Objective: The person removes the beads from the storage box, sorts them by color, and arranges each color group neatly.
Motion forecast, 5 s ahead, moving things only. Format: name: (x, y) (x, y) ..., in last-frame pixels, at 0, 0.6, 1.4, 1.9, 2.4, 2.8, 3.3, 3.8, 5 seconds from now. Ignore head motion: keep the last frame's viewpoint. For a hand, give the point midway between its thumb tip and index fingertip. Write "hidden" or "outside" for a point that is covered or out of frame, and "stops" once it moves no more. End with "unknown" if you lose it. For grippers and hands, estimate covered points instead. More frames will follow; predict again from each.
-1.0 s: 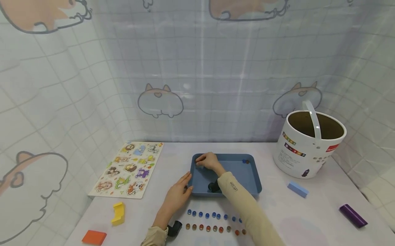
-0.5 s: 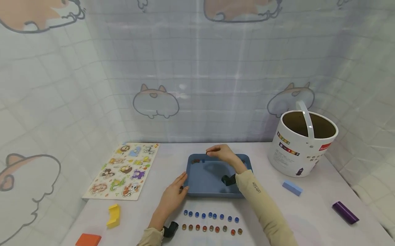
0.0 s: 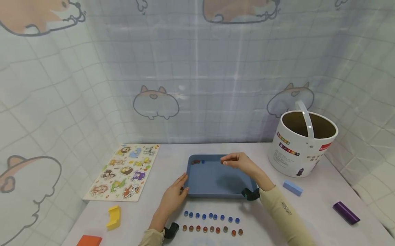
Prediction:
brown glass bead: (222, 163) (237, 194) (249, 232) stops
blue glass bead: (203, 162) (203, 162) (203, 162) (203, 162) (203, 162) (203, 162) (203, 162) (202, 161) (229, 168)
right hand: (217, 163) (234, 195) (244, 234) (243, 210) (219, 159) (200, 154) (197, 159) (197, 163) (224, 168)

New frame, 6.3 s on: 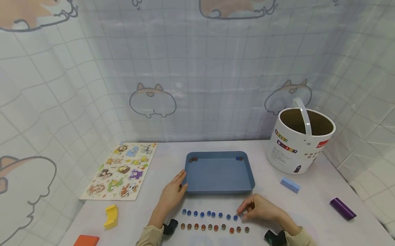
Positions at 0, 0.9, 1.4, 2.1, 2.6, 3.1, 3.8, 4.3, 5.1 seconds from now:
amber glass bead: (196, 159) (196, 159) (196, 159) (193, 161) (190, 163) (191, 159) (217, 149) (232, 162) (247, 197)
right hand: (236, 218) (238, 185) (230, 150) (186, 160) (184, 166) (185, 161) (211, 150) (228, 162) (244, 198)

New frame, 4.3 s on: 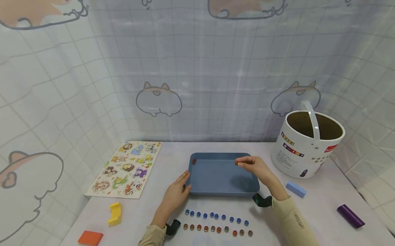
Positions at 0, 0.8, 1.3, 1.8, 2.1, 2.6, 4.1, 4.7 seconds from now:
amber glass bead: (236, 163) (252, 199) (258, 229) (259, 234) stops
right hand: (233, 164) (248, 201) (255, 230) (255, 237) (255, 228) (246, 188) (189, 163) (190, 159)

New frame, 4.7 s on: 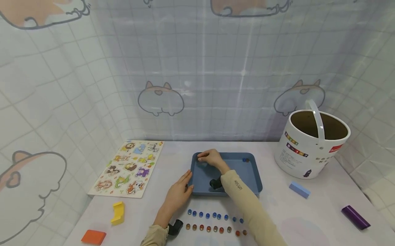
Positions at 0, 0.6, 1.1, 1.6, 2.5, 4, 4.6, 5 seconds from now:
red glass bead: (199, 159) (221, 150) (248, 169) (261, 193) (272, 235) stops
right hand: (192, 159) (216, 149) (244, 170) (256, 194) (268, 237) (212, 148) (193, 156) (190, 163)

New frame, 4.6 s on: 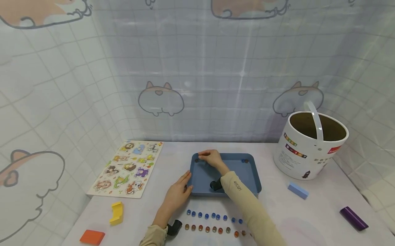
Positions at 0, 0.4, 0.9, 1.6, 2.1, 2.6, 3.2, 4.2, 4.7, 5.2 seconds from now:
brown glass bead: (196, 161) (196, 162) (197, 161) (221, 144) (247, 154) (264, 177) (276, 221) (279, 236) stops
right hand: (193, 156) (190, 163) (191, 160) (216, 144) (242, 154) (261, 179) (273, 223) (273, 201) (240, 162) (224, 159)

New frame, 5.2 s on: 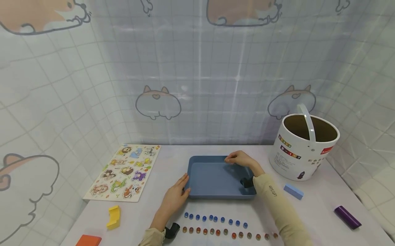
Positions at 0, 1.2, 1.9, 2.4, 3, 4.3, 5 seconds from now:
blue glass bead: hidden (192, 166) (203, 154) (230, 161) (252, 195) (253, 224) (253, 224)
right hand: (221, 161) (186, 168) (198, 155) (226, 162) (248, 197) (249, 206) (213, 161)

